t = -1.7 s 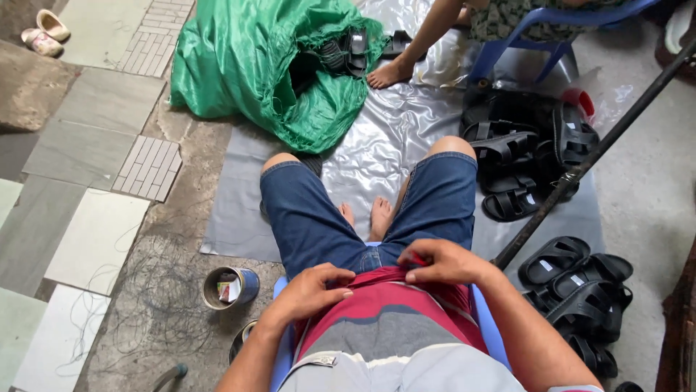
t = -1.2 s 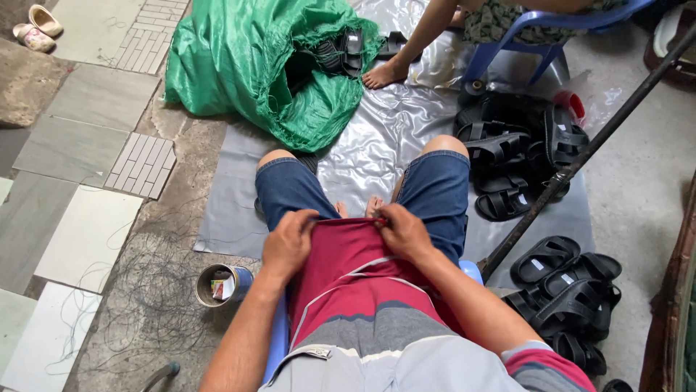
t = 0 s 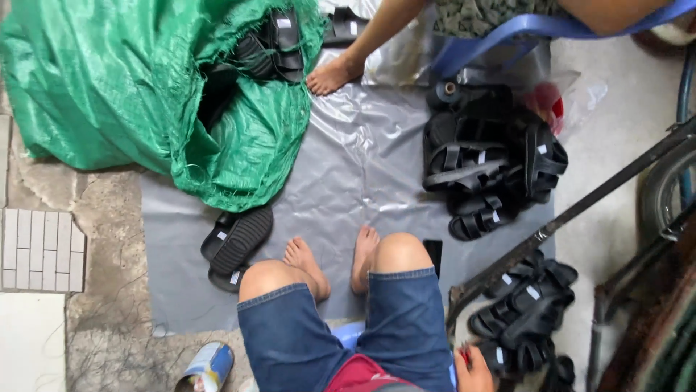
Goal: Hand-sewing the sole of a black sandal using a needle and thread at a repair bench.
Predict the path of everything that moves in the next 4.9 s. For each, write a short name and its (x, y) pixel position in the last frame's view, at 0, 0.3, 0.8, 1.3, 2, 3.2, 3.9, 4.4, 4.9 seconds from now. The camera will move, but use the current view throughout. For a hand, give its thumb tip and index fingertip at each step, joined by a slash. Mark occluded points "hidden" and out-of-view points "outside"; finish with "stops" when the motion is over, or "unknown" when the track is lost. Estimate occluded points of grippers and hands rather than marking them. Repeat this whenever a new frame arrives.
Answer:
red thread snips: (465, 355) (471, 327) (618, 301) (672, 102) (657, 82) (666, 78) (643, 111) outside (625, 138)
right hand: (455, 353)/(462, 351) (464, 332)/(473, 336) (597, 315)/(611, 339) (645, 128)/(686, 146) (660, 104)/(667, 110) (671, 109)/(667, 115) (654, 144)/(648, 147) outside (630, 170)/(627, 169)

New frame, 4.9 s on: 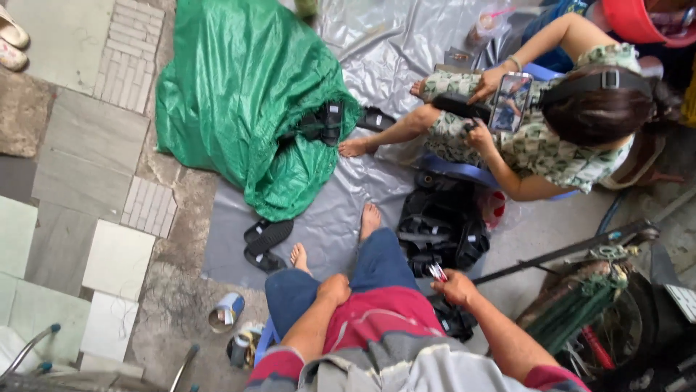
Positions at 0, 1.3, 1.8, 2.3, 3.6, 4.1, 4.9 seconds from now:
red thread snips: (438, 273) (385, 359) (384, 341) (402, 325) hidden hidden (383, 318)
left hand: (350, 288)/(350, 286) (311, 248)/(316, 247) (282, 261)/(282, 256) (234, 346)/(235, 342) (253, 315)/(251, 311) (256, 255)/(257, 251) (274, 252)/(265, 249)
right hand: (431, 287)/(437, 284) (376, 354)/(380, 360) (373, 344)/(375, 348) (396, 334)/(395, 332) (380, 307)/(381, 305) (328, 224)/(339, 220) (378, 289)/(383, 285)

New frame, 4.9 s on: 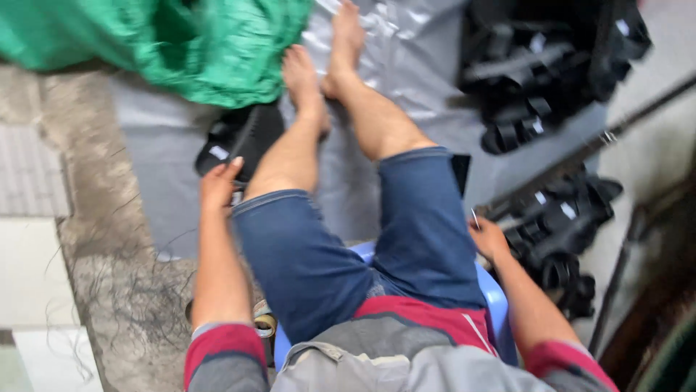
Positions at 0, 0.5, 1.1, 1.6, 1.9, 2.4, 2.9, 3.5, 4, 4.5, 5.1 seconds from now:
black two-strap sandal: (256, 142) (282, 88) (285, 100) (279, 101) (278, 101) (274, 98) (287, 140) outside (364, 310) (337, 319) (354, 380)
red thread snips: (476, 222) (435, 187) stops
yellow cigarette pack: (416, 187) (416, 187) (416, 187) (413, 183) (417, 175) (427, 166) stops
left hand: (241, 160)/(227, 165) (258, 138)/(240, 123) (252, 132)/(238, 123) (247, 127)/(231, 119) (247, 126)/(230, 117) (245, 124)/(228, 112) (255, 187)/(234, 159) outside (336, 364)/(317, 322) (363, 354)/(322, 318) outside/(268, 378)
right hand: (463, 169)/(465, 163) (450, 175)/(468, 170) (449, 171)/(472, 168) (415, 185)/(433, 167) (418, 181)/(437, 159) (398, 198)/(400, 200) (455, 150)/(452, 146) (366, 323)/(354, 285) (377, 338)/(375, 318) (365, 360)/(356, 320) (386, 369)/(379, 361)

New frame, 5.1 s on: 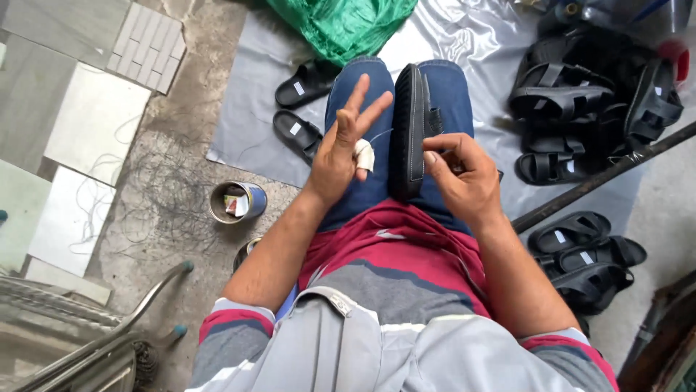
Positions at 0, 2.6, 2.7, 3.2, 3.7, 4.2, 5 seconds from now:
black two-strap sandal: (411, 131) (411, 131) (412, 132) (446, 153) (446, 153) (446, 153) (429, 126)
sewing awl with wooden handle: (451, 161) hidden hidden hidden hidden (469, 129) (440, 180)
left hand: (340, 111)/(362, 81) (305, 179)/(313, 123) (389, 183)/(396, 116) (365, 74)/(368, 31) (443, 94)/(444, 42) (466, 105)/(474, 58) (415, 206)/(415, 151)
right hand: (430, 155)/(429, 140) (460, 150)/(457, 150) (437, 147)/(432, 150) (463, 89)/(461, 89) (435, 111)/(448, 104) (444, 120)/(456, 113) (458, 192)/(442, 178)

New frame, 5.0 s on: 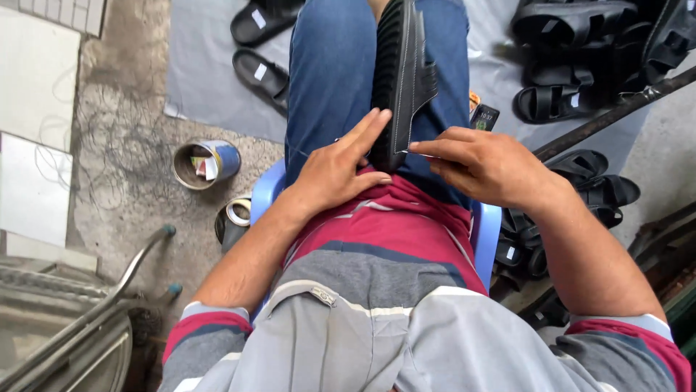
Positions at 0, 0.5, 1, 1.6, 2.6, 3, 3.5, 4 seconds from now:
black two-strap sandal: (400, 82) (401, 87) (402, 88) (398, 83) (381, 81) stops
sewing awl with wooden handle: (413, 151) (403, 151) (407, 150) (415, 147) (423, 157) (427, 162) (398, 157) (467, 128)
thin sewing thread: hidden (302, 153) (302, 154) (304, 155) (358, 148) (386, 144) (367, 142) (417, 144)
left hand: (388, 179)/(385, 114) (391, 172)/(388, 121) (395, 169)/(392, 120) (405, 168)/(398, 114) (363, 160)/(363, 113) (365, 179)/(369, 169) (363, 152)/(361, 128) (358, 163)/(363, 122)
right hand: (434, 165)/(416, 148) (431, 160)/(406, 148) (437, 160)/(409, 147) (431, 153)/(418, 148) (374, 161)/(363, 147) (407, 105)/(406, 108) (405, 173)/(397, 147) (496, 152)/(469, 137)

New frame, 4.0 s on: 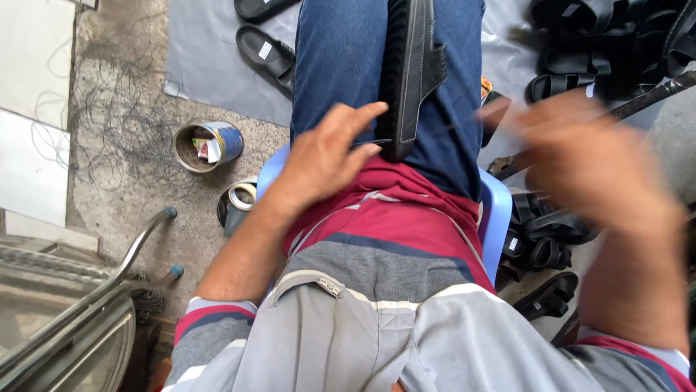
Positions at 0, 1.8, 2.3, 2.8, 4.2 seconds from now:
black two-strap sandal: (409, 72) (410, 47) (401, 60) stops
sewing awl with wooden handle: (487, 115) hidden hidden hidden (427, 155)
thin sewing thread: (435, 131) outside outside (379, 149) hidden
left hand: (372, 149)/(380, 105) (412, 153)/(398, 82) (371, 154)/(378, 147) (359, 162)/(364, 137) (373, 145)/(384, 127)
right hand: (517, 142)/(489, 125) outside outside outside (413, 153)/(407, 148)

